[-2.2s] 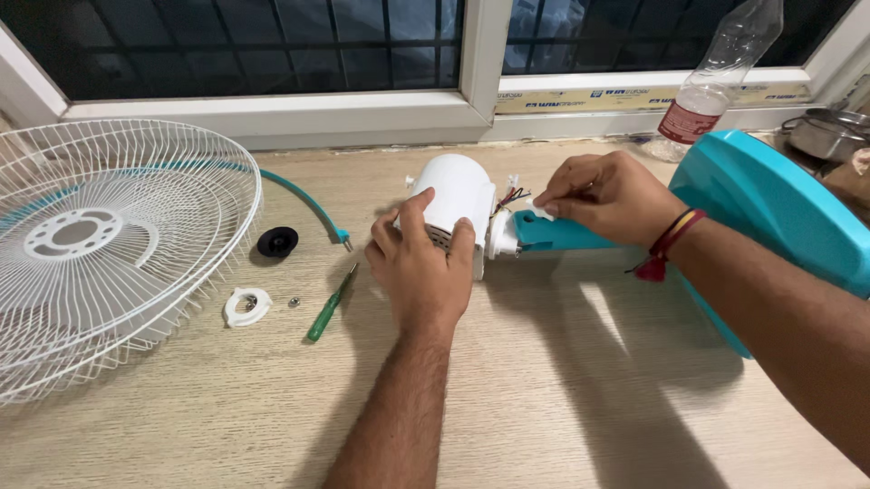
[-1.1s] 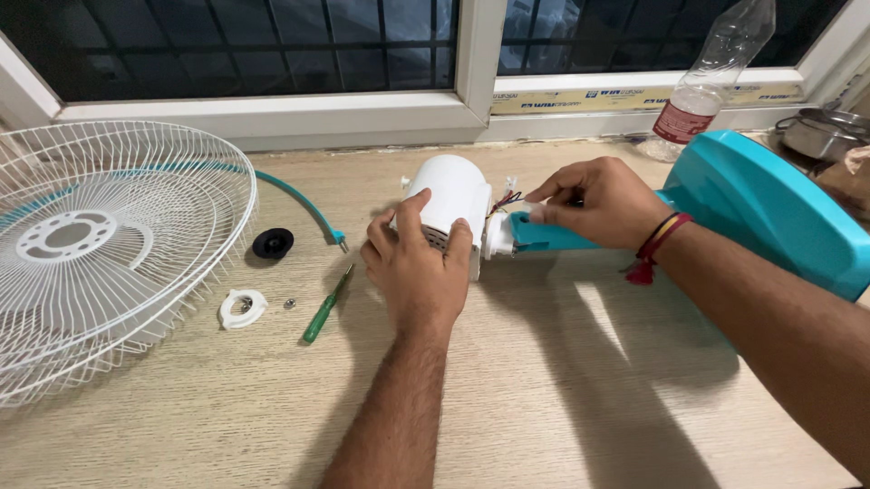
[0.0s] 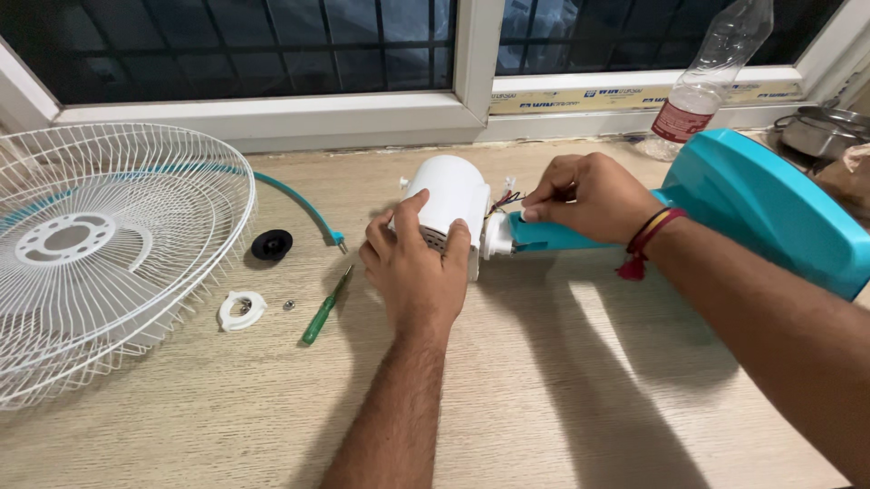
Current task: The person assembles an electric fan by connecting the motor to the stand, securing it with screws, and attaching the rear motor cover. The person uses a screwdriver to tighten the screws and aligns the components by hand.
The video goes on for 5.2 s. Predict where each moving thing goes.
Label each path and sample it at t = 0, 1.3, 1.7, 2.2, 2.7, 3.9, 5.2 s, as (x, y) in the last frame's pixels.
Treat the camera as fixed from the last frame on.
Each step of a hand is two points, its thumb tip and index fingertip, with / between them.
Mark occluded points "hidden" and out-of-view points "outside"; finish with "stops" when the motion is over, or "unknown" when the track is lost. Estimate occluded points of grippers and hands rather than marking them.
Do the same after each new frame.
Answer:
white fan motor: (449, 201) (444, 219) (436, 212) stops
teal fan stand with base: (735, 215) (734, 223) (733, 199) (744, 205) (755, 201) (772, 183) (811, 174)
white wing screw knob: (527, 215) (533, 208) (527, 186) (529, 190) (528, 186) (528, 181) (533, 188)
left hand: (461, 233)/(418, 199) (429, 267)/(389, 200) (410, 224)/(396, 179) (407, 213)/(411, 182) (401, 206)/(407, 178) (399, 213)/(404, 186) (406, 215)/(409, 183)
right hand: (527, 215)/(530, 210) (566, 252)/(536, 196) (562, 237)/(525, 174) (565, 247)/(533, 179) (567, 244)/(531, 174) (560, 172)/(526, 157) (544, 176)/(513, 167)

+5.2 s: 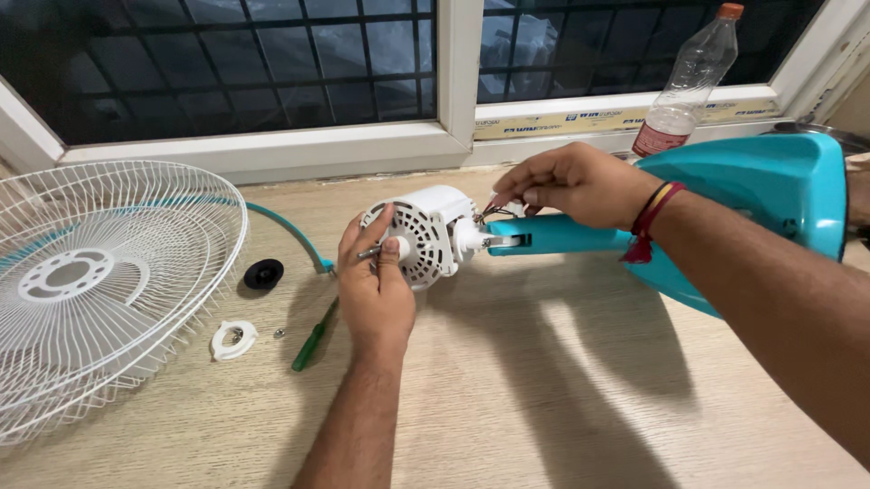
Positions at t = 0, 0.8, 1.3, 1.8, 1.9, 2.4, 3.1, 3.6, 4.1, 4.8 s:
white fan motor: (423, 235) (434, 231) (434, 231) (432, 226) (432, 226) (430, 222) (433, 233) (447, 232) (428, 231) (410, 235)
teal fan stand with base: (727, 204) (721, 247) (721, 247) (721, 247) (721, 247) (733, 226) (723, 204) (699, 210) (694, 222) (666, 265)
white wing screw knob: (514, 208) (526, 219) (530, 218) (527, 214) (527, 214) (516, 203) hidden hidden hidden hidden
left hand: (392, 238)/(394, 207) (415, 248)/(417, 217) (415, 253)/(415, 222) (413, 255)/(411, 224) (415, 258)/(411, 227) (411, 246)/(407, 214) (418, 152)/(406, 169) (441, 157)/(427, 168) (408, 176)/(400, 164) (283, 328)/(286, 315)
right hand: (523, 197)/(494, 188) (539, 207)/(505, 188) (539, 201)/(504, 189) (533, 233)/(508, 191) (543, 267)/(524, 166) (556, 250)/(521, 194) (546, 278)/(511, 223) (513, 292)/(510, 240) (506, 283)/(497, 211) (487, 341)/(483, 326)

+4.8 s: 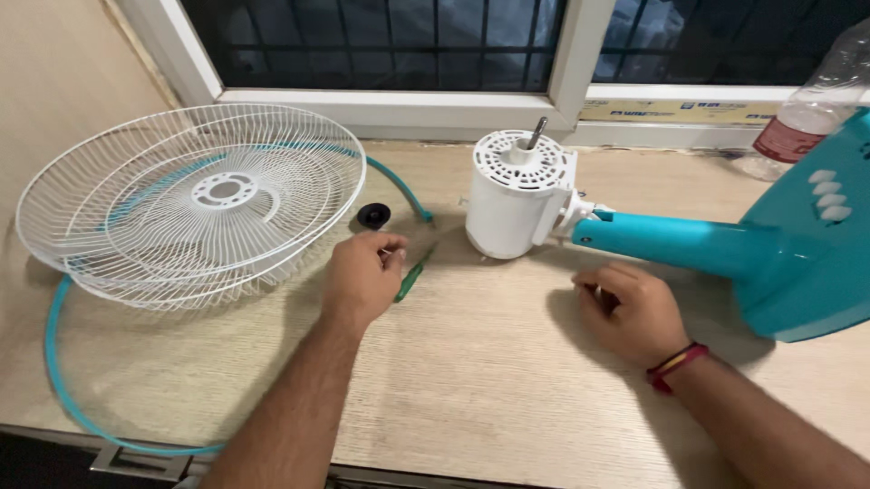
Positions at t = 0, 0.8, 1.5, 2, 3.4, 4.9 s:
white fan motor: (518, 194) (518, 194) (518, 194) (518, 194) (515, 183) (527, 173)
teal fan stand with base: (782, 244) (782, 244) (782, 244) (782, 244) (766, 198) (733, 144)
small metal screw: hidden hidden (592, 269) (608, 250) (617, 219) (606, 180)
left hand: (399, 256)/(401, 246) (395, 259)/(393, 243) (574, 268)/(584, 261) (581, 229)/(585, 221) (579, 199)/(585, 192) (587, 207)/(590, 205)
right hand: (580, 296)/(578, 282) (602, 278)/(600, 273) (599, 271)/(593, 264) (617, 253)/(620, 247) (621, 223)/(619, 218) (614, 182)/(613, 177)

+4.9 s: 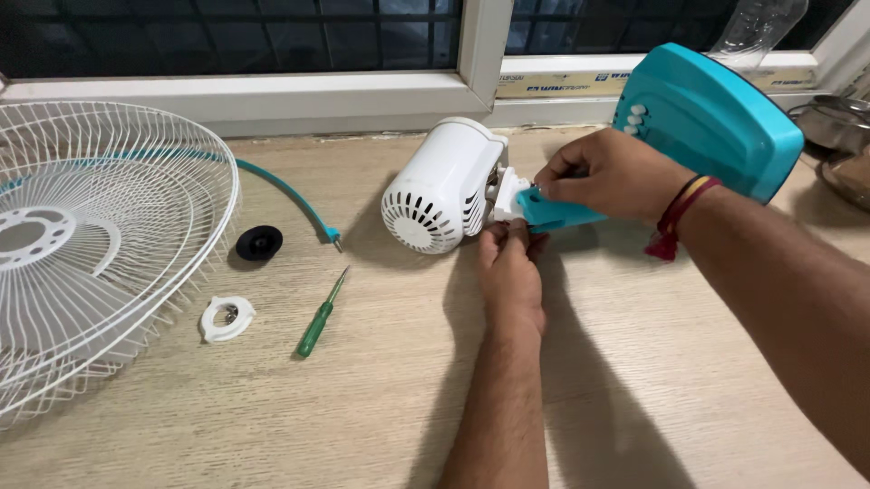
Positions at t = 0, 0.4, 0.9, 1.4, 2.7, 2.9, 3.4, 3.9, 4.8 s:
teal fan stand with base: (687, 143) (685, 147) (688, 147) (692, 151) (684, 158) (686, 157) (684, 158) (691, 153) (698, 160)
left hand: (517, 221)/(519, 217) (518, 207)/(516, 211) (517, 211)/(517, 212) (524, 210)/(516, 214) (518, 208)/(510, 210) (521, 209)/(515, 211) (518, 210)/(509, 211) (517, 214)/(505, 217) (510, 223)/(501, 217)
right hand: (546, 191)/(543, 185) (548, 198)/(547, 191) (544, 196)/(543, 197) (545, 202)/(542, 202) (546, 216)/(542, 203) (546, 210)/(541, 197) (548, 221)/(533, 202) (532, 212)/(543, 197) (526, 216)/(539, 219)

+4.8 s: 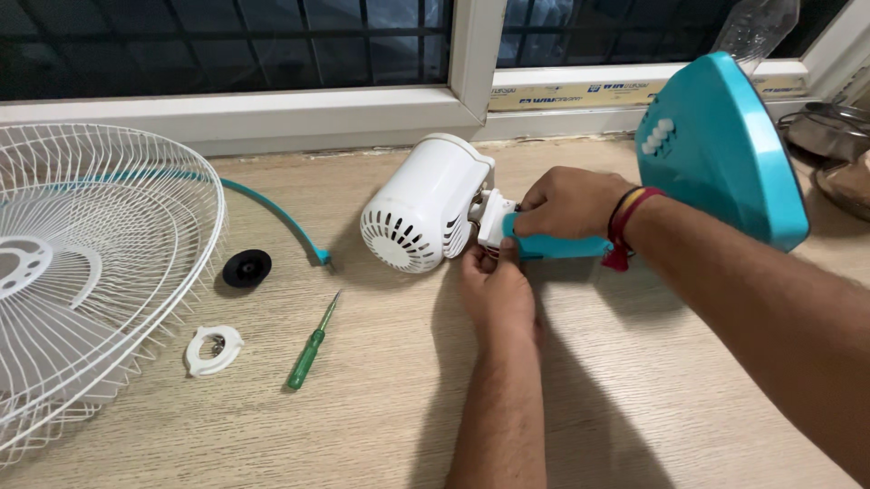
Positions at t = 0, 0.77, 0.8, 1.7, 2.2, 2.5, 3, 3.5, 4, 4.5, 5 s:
white fan motor: (426, 204) (414, 226) (413, 225) (420, 231) (428, 243) (433, 252) (454, 213) (432, 218) (436, 215) stops
teal fan stand with base: (700, 170) (725, 193) (728, 193) (794, 211) (851, 234) (861, 229) (841, 228) (838, 264) (831, 256) (810, 245) (804, 242)
left hand: (507, 238)/(497, 231) (503, 236)/(493, 216) (504, 235)/(494, 215) (531, 271)/(526, 252) (430, 144)/(378, 99) (424, 133)/(429, 116) (430, 165)/(435, 143) (407, 256)/(422, 212) (403, 295)/(414, 294) (442, 309)/(443, 303) (529, 264)/(541, 257)
right hand: (523, 230)/(537, 233) (525, 236)/(527, 202) (527, 237)/(529, 202) (534, 247)/(539, 205) (533, 258)/(541, 211) (537, 261)/(543, 217) (545, 231)/(549, 196) (542, 244)/(551, 182) (537, 250)/(547, 169) (544, 260)/(530, 189) (551, 262)/(534, 218)

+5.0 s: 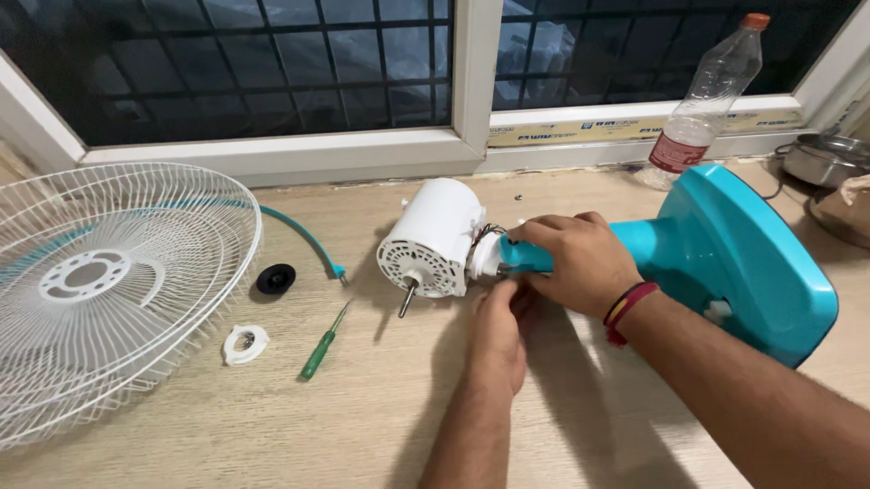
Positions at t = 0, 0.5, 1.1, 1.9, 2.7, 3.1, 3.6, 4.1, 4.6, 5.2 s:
teal fan stand with base: (714, 258) (704, 248) (697, 233) (677, 219) (676, 252) (726, 269) stops
small metal screw: (518, 197) (518, 197) (518, 197) hidden (518, 165) (541, 291) hidden hidden hidden hidden
left hand: (513, 277)/(526, 271) (492, 249)/(513, 246) (493, 248)/(518, 246) (492, 243)/(516, 240) (489, 246)/(516, 241) (491, 268)/(507, 264) (502, 270)/(515, 237) (502, 257)/(516, 235) stops
right hand: (529, 275)/(514, 237) (530, 277)/(511, 235) (525, 240)/(517, 217) (526, 212)/(516, 208) (535, 179)/(527, 179) (552, 286)/(551, 284) (514, 277)/(515, 271) (515, 265)/(516, 257) (517, 271)/(520, 260) (517, 273)/(514, 264)

